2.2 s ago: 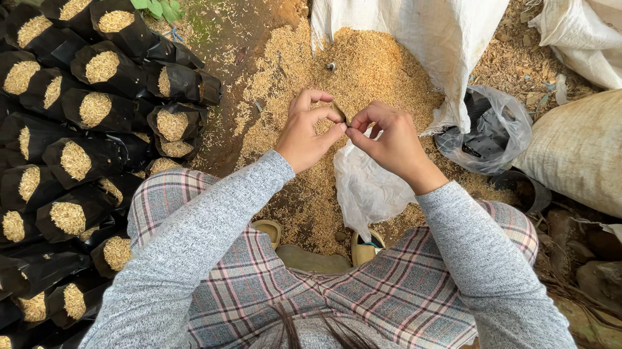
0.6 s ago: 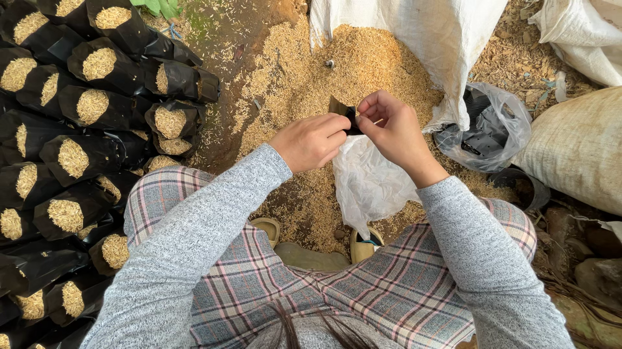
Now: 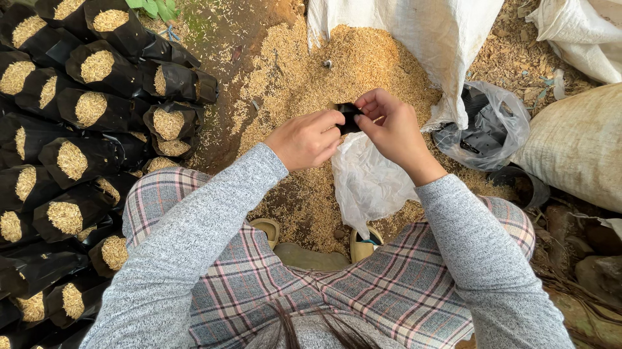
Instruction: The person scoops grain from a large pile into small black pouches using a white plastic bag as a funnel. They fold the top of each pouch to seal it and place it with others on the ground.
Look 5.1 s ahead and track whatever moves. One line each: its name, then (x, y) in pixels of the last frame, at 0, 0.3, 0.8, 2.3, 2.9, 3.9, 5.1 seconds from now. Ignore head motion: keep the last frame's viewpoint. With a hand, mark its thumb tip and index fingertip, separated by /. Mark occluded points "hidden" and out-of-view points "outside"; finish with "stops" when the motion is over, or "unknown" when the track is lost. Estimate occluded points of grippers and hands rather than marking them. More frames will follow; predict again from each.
small black plastic pouch: (348, 117) (351, 106) (338, 110) (333, 119) (335, 141) (327, 140) (287, 126)
white plastic bag: (371, 180) (371, 180) (371, 180) (371, 180) (371, 180) (371, 180) (346, 95)
left hand: (336, 142)/(328, 139) (336, 120)/(325, 121) (324, 120)/(318, 114) (313, 123)/(323, 119) (318, 154)/(331, 142) (313, 151)/(325, 133) (273, 135)/(277, 121)
right hand: (359, 118)/(359, 106) (370, 110)/(372, 98) (357, 116)/(353, 115) (353, 124)/(346, 117) (321, 160)/(321, 155) (319, 148)/(318, 146) (314, 132)/(345, 114)

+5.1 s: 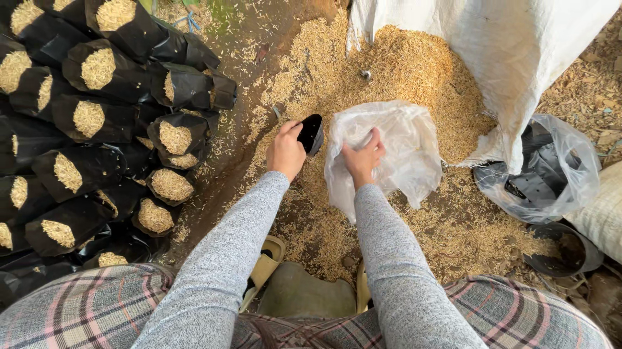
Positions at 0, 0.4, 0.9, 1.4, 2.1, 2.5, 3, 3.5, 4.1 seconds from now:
small black plastic pouch: (311, 134) (315, 129) (349, 126) (365, 128) (353, 127) (335, 138) (329, 134) (351, 134) (360, 128)
white plastic bag: (385, 153) (375, 165) (383, 174) (376, 171) (383, 157) (380, 179) (386, 172) (394, 159) (383, 131)
left hand: (294, 143)/(300, 127) (300, 138)/(305, 120) (334, 131)/(341, 116) (352, 137)/(354, 119) (340, 133)/(344, 114) (322, 130)/(324, 117) (321, 136)/(320, 122) (342, 141)/(342, 120) (350, 138)/(350, 113)
right hand: (340, 141)/(378, 125) (351, 151)/(366, 132) (384, 146)/(385, 128) (398, 122)/(391, 112) (402, 132)/(400, 117) (356, 183)/(371, 153) (348, 181)/(362, 158) (392, 147)/(392, 136) (391, 131)/(387, 105)

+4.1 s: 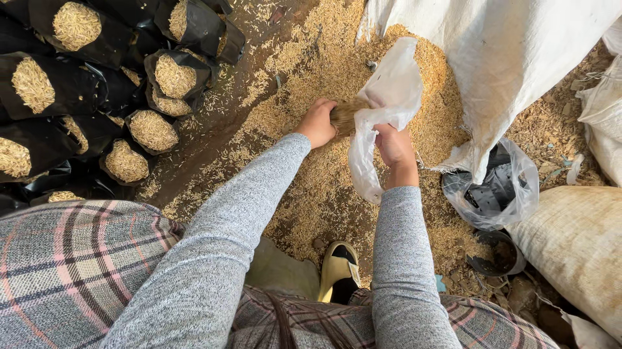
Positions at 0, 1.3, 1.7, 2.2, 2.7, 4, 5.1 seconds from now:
small black plastic pouch: (342, 118) (317, 119) (323, 119) (324, 126) (339, 126) (312, 124) (339, 117)
white plastic bag: (387, 111) (368, 160) (366, 162) (366, 163) (374, 153) (373, 158) (370, 134)
left hand: (331, 127)/(336, 103) (306, 123)/(310, 103) (311, 123)/(315, 104) (308, 130)/(318, 108) (331, 126)/(337, 110) (303, 128)/(308, 107) (327, 122)/(339, 103)
right hand: (373, 127)/(373, 101) (326, 145)/(363, 127) (330, 144)/(355, 127) (340, 149)/(360, 130) (364, 144)/(364, 128) (333, 149)/(351, 128) (359, 130)/(360, 104)

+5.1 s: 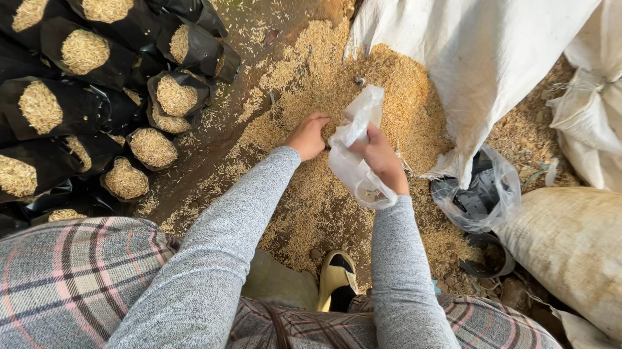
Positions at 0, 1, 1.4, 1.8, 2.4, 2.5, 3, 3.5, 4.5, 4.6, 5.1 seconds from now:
small black plastic pouch: (328, 133) (360, 111) (339, 109) (341, 103) (359, 90) (359, 92) (357, 82) (349, 80) (364, 122) (361, 117) (368, 122)
white plastic bag: (359, 148) (369, 197) stops
left hand: (317, 138)/(327, 120) (351, 97)/(373, 81) (323, 98)/(333, 73) (324, 96)/(333, 71) (334, 125)/(339, 67) (333, 123)/(337, 67) (335, 118)/(333, 69) (323, 115)/(327, 65) (335, 104)/(348, 107) (333, 106)/(349, 109) (341, 141)/(350, 102)
right hand: (348, 145)/(348, 120) (370, 105)/(380, 96) (345, 134)/(359, 118) (345, 123)/(355, 103) (377, 109)/(388, 106) (377, 111)/(390, 99) (352, 117)/(363, 122) (352, 123)/(360, 122) (393, 99)/(378, 102) (389, 102)/(380, 95) (403, 99)/(388, 97)

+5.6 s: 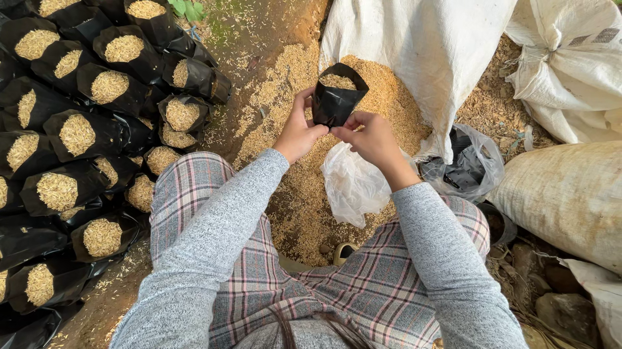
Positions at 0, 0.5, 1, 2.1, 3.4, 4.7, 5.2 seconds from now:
small black plastic pouch: (338, 95) (334, 95) (344, 104) (347, 121) (330, 101) (339, 127) (339, 144)
left hand: (324, 130)/(313, 88) (317, 125)/(314, 83) (319, 133)/(327, 90) (324, 133)/(330, 120) (323, 135)/(312, 92) (312, 118)/(331, 122) (315, 122)/(331, 135)
right hand: (336, 132)/(345, 135) (341, 126)/(344, 129) (369, 105)/(356, 108) (369, 122)/(361, 109) (340, 135)/(350, 133) (357, 120)/(349, 118) (353, 128)/(343, 120)

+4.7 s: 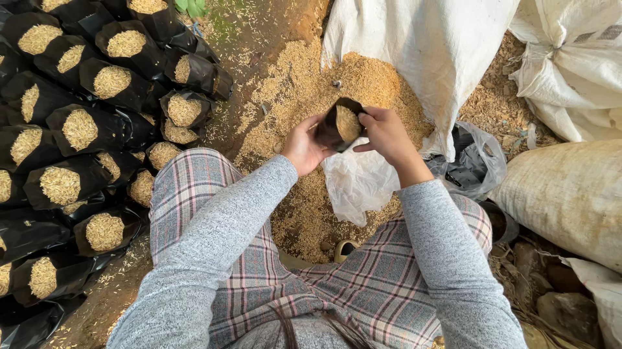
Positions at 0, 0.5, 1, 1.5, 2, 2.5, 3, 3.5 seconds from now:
small black plastic pouch: (341, 124) (341, 141) (340, 132) (339, 137) (345, 132) (349, 130) (283, 68) (116, 237)
left hand: (314, 115)/(333, 119) (317, 119)/(333, 132) (314, 118)/(332, 128) (318, 122)/(333, 130) (320, 120)/(333, 124) (336, 113)/(335, 117) (264, 77)/(264, 69) (98, 259)/(107, 248)
right hand: (358, 116)/(350, 115) (355, 125)/(345, 117) (360, 121)/(356, 109) (352, 120)/(348, 113) (359, 117)/(356, 107) (363, 113)/(357, 114) (390, 63)/(373, 67) (355, 92)/(355, 94)

